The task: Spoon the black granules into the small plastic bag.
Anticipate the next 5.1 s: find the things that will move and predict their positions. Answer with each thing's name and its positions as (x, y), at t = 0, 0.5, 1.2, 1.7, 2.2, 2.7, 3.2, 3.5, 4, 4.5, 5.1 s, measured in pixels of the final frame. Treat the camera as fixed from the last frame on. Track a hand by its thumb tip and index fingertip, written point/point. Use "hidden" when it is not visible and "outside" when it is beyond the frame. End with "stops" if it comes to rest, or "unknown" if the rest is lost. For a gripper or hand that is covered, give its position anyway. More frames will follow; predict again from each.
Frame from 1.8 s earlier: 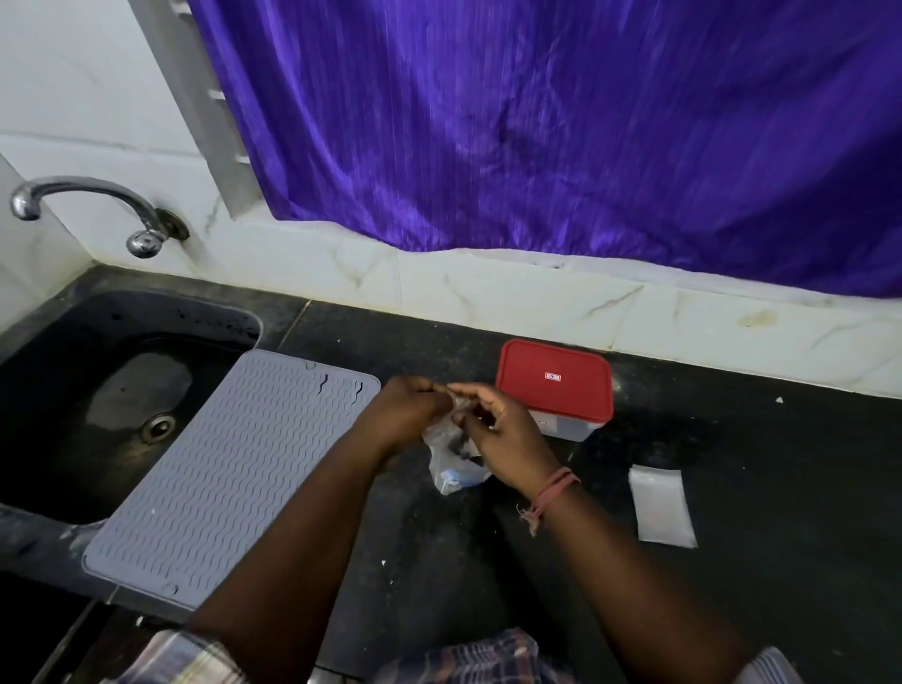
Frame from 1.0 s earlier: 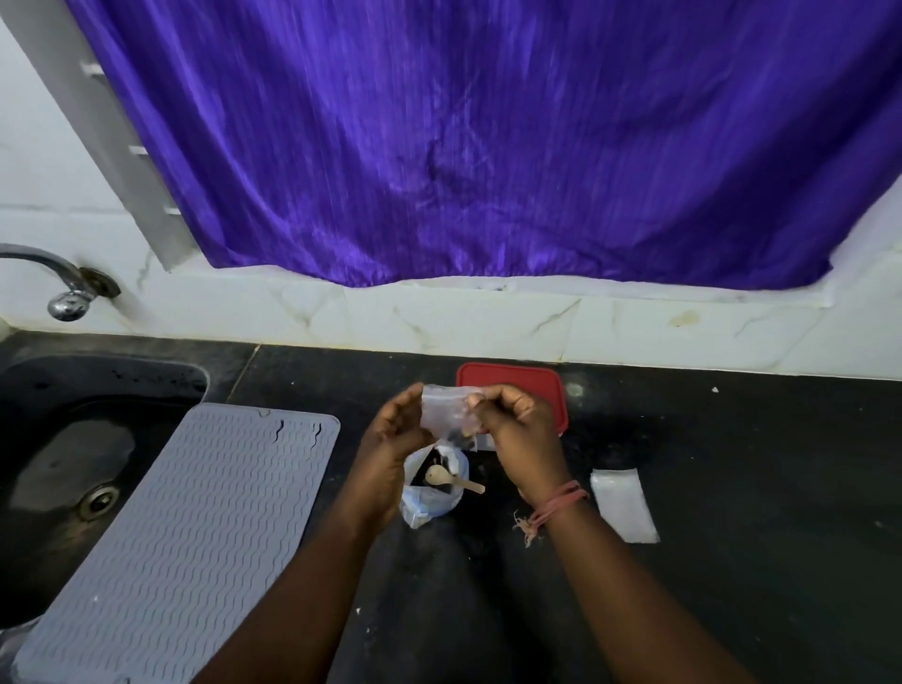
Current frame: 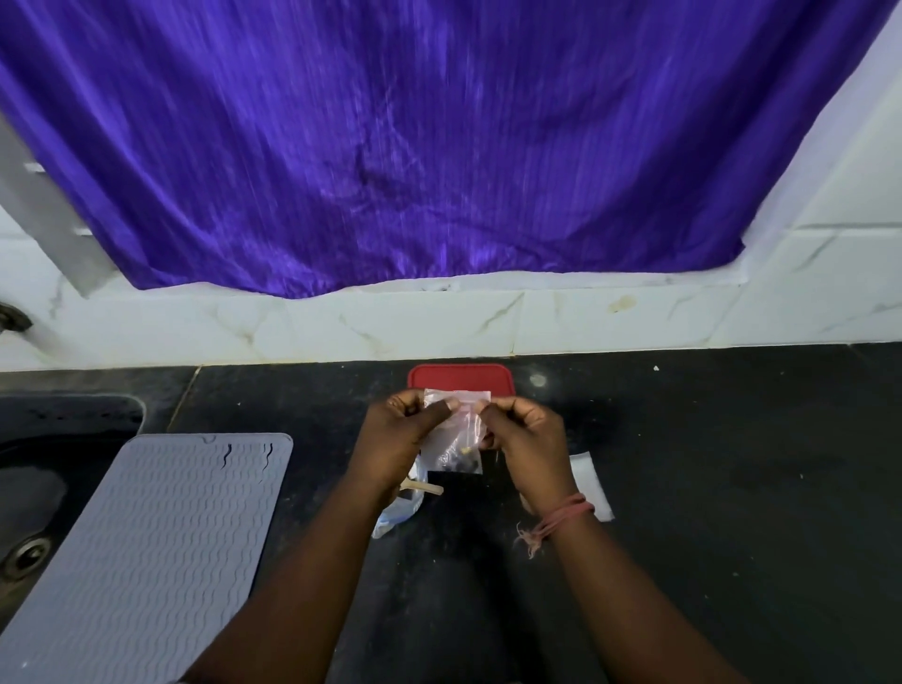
small clear zip bag: (455, 432) (484, 432) (520, 491) (517, 478) (502, 477) (527, 490) (520, 491) stops
small clear zip bag: hidden hidden hidden hidden hidden hidden hidden (562, 460) (488, 459) (422, 431) (403, 472)
left hand: (453, 400)/(454, 407) (468, 406)/(474, 414) (521, 492)/(520, 486) (505, 502)/(495, 472) (509, 508)/(496, 475) (518, 507)/(516, 460) (547, 512)/(553, 496) (557, 482)/(556, 486) (477, 461)/(479, 467) (431, 435)/(429, 438) (386, 473)/(385, 461)
right hand: (483, 406)/(477, 412) (513, 408)/(505, 415) (541, 472)/(536, 475) (511, 503)/(505, 481) (504, 517)/(502, 465) (559, 500)/(565, 490) (573, 508)/(572, 508) (570, 492)/(565, 493) (500, 496)/(491, 481) (422, 456)/(429, 447) (422, 460)/(425, 464)

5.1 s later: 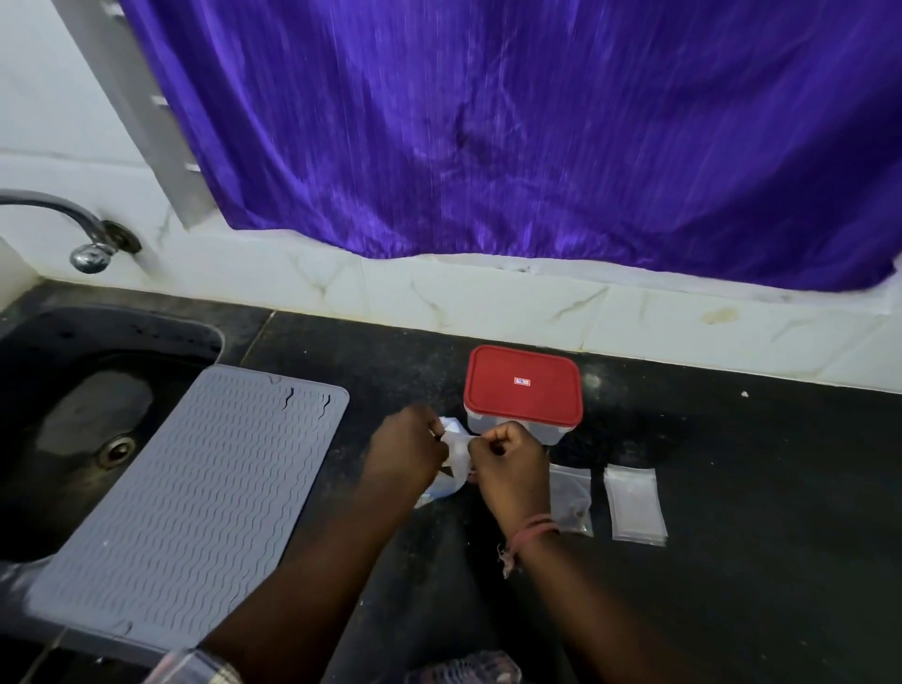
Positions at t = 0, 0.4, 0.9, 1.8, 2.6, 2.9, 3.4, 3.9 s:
small clear zip bag: (454, 451) (429, 436) (416, 498) (415, 510) (419, 507) (417, 507) (408, 502) (376, 470)
small wooden spoon: (457, 463) (457, 463) (452, 459) (442, 441) (427, 453) (433, 459) (444, 452) (420, 442)
pale blue plastic bag of black granules: (444, 475) (444, 475) (441, 459) (424, 449) (419, 446) (426, 448) (421, 453) (421, 453)
left hand: (436, 448)/(437, 436) (404, 417)/(412, 421) (401, 466)/(417, 445) (400, 473)/(404, 449) (404, 477)/(406, 459) (401, 478)/(414, 465) (388, 463)/(391, 459) (368, 437)/(372, 442)
right hand: (475, 443)/(478, 448) (452, 432)/(444, 416) (473, 458)/(474, 468) (466, 446)/(457, 455) (449, 451)/(442, 462) (455, 457)/(446, 463) (476, 455)/(465, 456) (458, 440)/(447, 453)

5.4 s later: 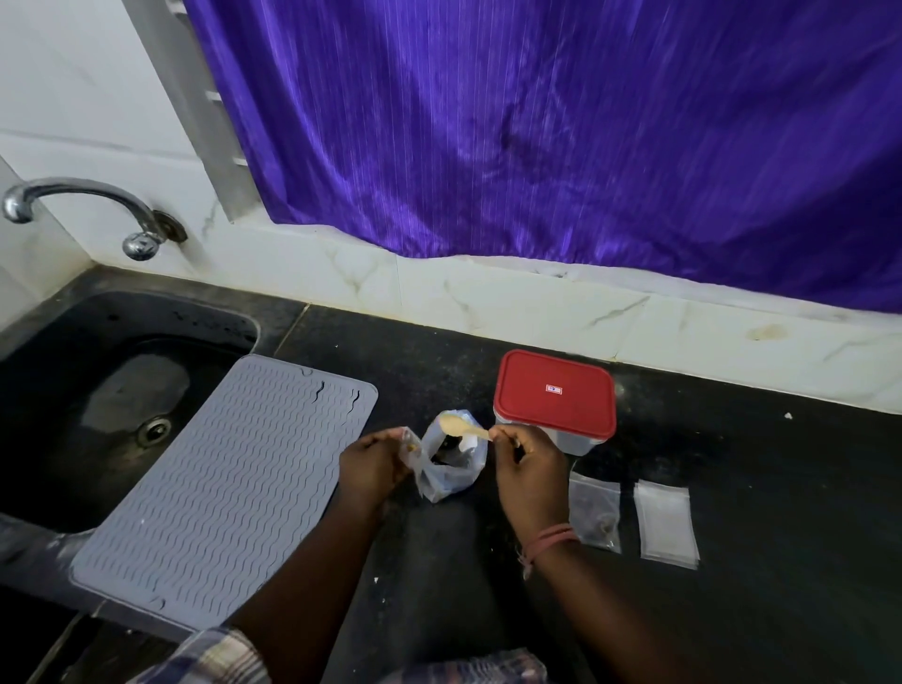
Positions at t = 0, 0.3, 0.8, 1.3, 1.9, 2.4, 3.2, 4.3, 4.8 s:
small clear zip bag: (411, 454) (397, 451) (414, 475) (440, 513) (450, 515) (444, 494) (420, 447) (427, 471) (446, 515)
small wooden spoon: (464, 427) (464, 437) (469, 446) (463, 457) (469, 469) (486, 458) (461, 451) (484, 434) (483, 439)
pale blue plastic bag of black granules: (450, 458) (450, 458) (450, 458) (453, 457) (464, 454) stops
left hand: (391, 442)/(400, 440) (386, 448)/(381, 447) (404, 464)/(395, 442) (430, 478)/(435, 468) (427, 482)/(447, 471) (420, 468)/(429, 456) (417, 444)/(418, 425) (411, 445)/(423, 428) (437, 472)/(448, 447)
right hand: (501, 437)/(491, 433) (495, 443)/(488, 445) (494, 452)/(488, 456) (485, 448)/(480, 455) (494, 467)/(485, 474) (518, 462)/(509, 473) (496, 446)/(485, 458) (519, 441)/(513, 451) (495, 470)/(494, 464)

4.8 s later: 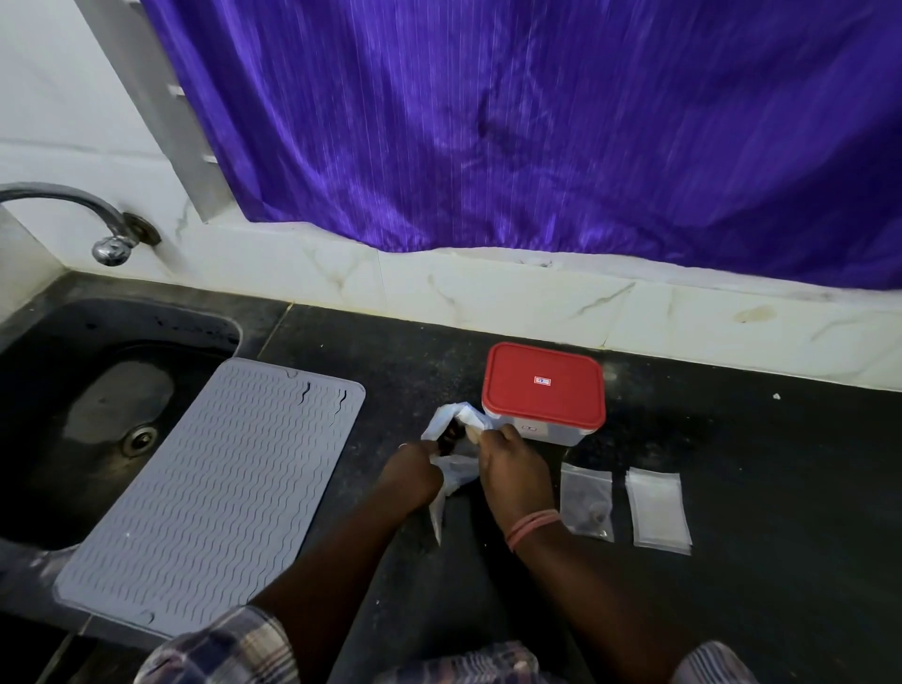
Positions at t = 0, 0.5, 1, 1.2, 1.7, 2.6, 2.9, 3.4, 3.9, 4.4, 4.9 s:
small clear zip bag: (437, 513) (438, 511) (435, 510) (435, 512) (435, 510) (410, 461) (409, 444) (421, 464) (411, 461) (399, 447) (444, 398)
small wooden spoon: (472, 434) (466, 438) (466, 432) (464, 439) (465, 451) (463, 436) (444, 442) (438, 448) (459, 424) (465, 443) (491, 454)
left hand: (426, 470)/(438, 445) (422, 468)/(441, 454) (417, 466)/(442, 446) (419, 466)/(443, 450) (421, 471)/(439, 447) (401, 439)/(394, 432) (399, 434)/(399, 429) (419, 444)/(414, 434) (394, 442)/(390, 434) (386, 413)/(395, 405) (440, 379)/(454, 388)
right hand: (485, 465)/(484, 459) (495, 441)/(484, 441) (489, 448)/(478, 441) (483, 455)/(474, 445) (491, 448)/(482, 451) (501, 442)/(489, 452) (483, 440)/(472, 450) (458, 446)/(450, 462) (493, 432)/(484, 438) (483, 443)/(481, 451) (471, 388)/(465, 394)

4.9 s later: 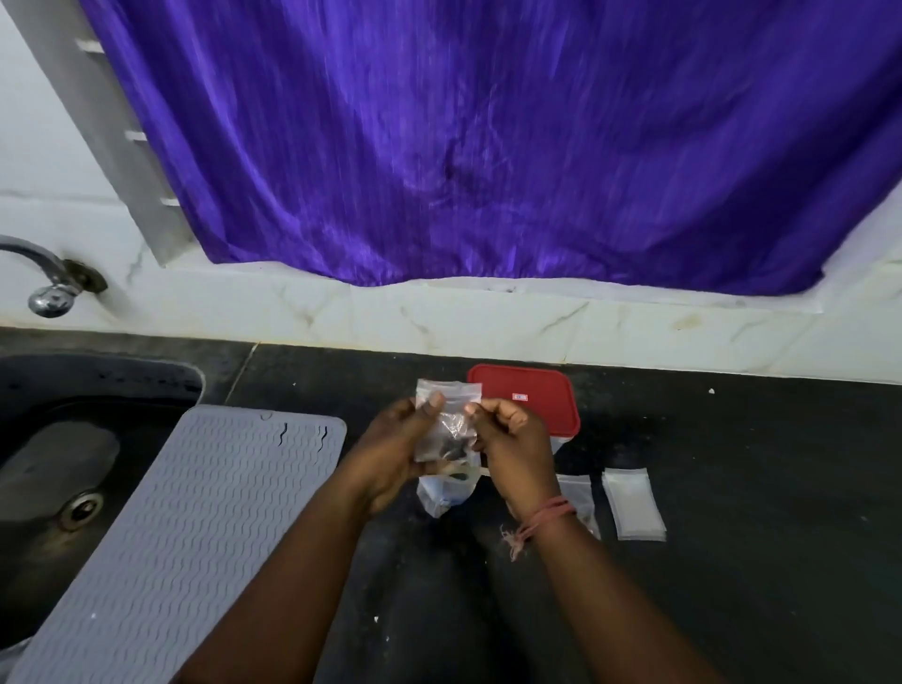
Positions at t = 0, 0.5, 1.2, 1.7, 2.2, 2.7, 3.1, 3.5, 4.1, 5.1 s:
small clear zip bag: (447, 419) (473, 404) (535, 427) (529, 448) (536, 444) (531, 419) (533, 418) (539, 419) (584, 459) (580, 501)
left hand: (445, 400)/(454, 409) (479, 431)/(483, 423) (547, 425)/(540, 423) (537, 416)/(539, 413) (548, 411)/(552, 413) (535, 387)/(530, 400) (520, 391)/(523, 398) (529, 395)/(531, 399) (581, 441)/(577, 440) (566, 503)/(562, 485)
right hand: (471, 407)/(465, 412) (492, 431)/(490, 423) (562, 402)/(555, 398) (546, 416)/(541, 418) (553, 416)/(537, 410) (555, 393)/(550, 407) (560, 395)/(556, 401) (568, 398)/(564, 413) (596, 440)/(594, 448) (632, 516)/(634, 511)

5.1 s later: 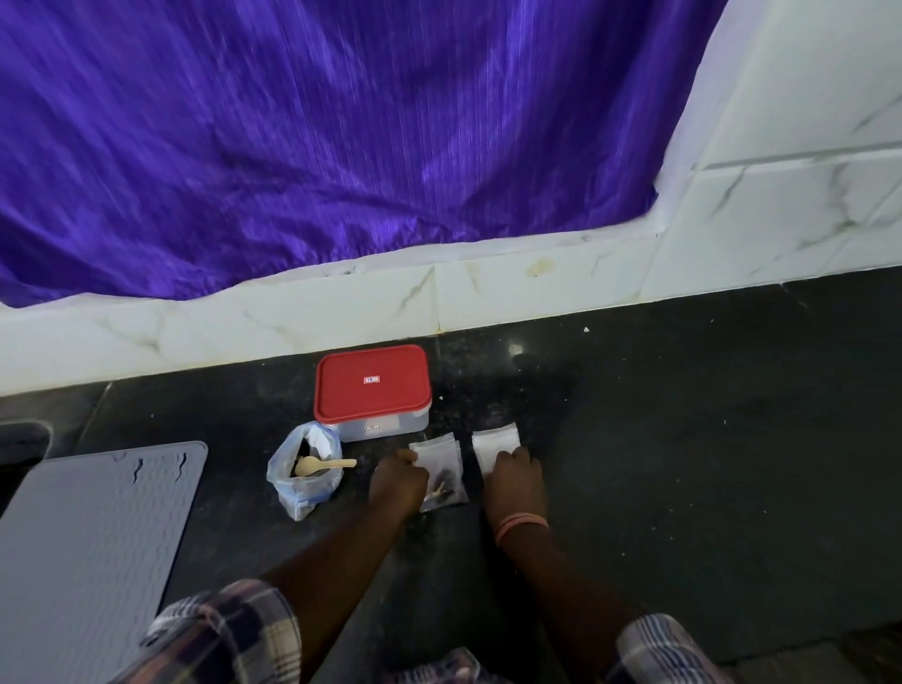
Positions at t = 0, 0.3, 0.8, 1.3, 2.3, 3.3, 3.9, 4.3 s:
small clear zip bag: (496, 446) (495, 445) (452, 433) (381, 446) (297, 454) (260, 445) (241, 476) (227, 453)
small wooden spoon: (323, 464) (323, 464) (323, 464) (323, 464) (323, 464) (323, 464) (299, 454) hidden
pale blue plastic bag of black granules: (304, 470) (304, 470) (304, 470) (304, 470) (304, 470) (304, 470) (277, 469) (266, 459)
left hand: (421, 477)/(421, 459) (433, 475)/(434, 460) (439, 425)/(441, 446) (356, 450)/(366, 441) (283, 462)/(291, 469) (225, 454)/(226, 439) (263, 503)/(279, 495) (269, 496)/(263, 477)
right hand: (494, 473)/(500, 467) (495, 471)/(499, 474) (464, 473)/(461, 477) (416, 465)/(408, 456) (287, 464)/(298, 488) (321, 437)/(312, 438) (330, 453)/(328, 463) (323, 476)/(327, 486)

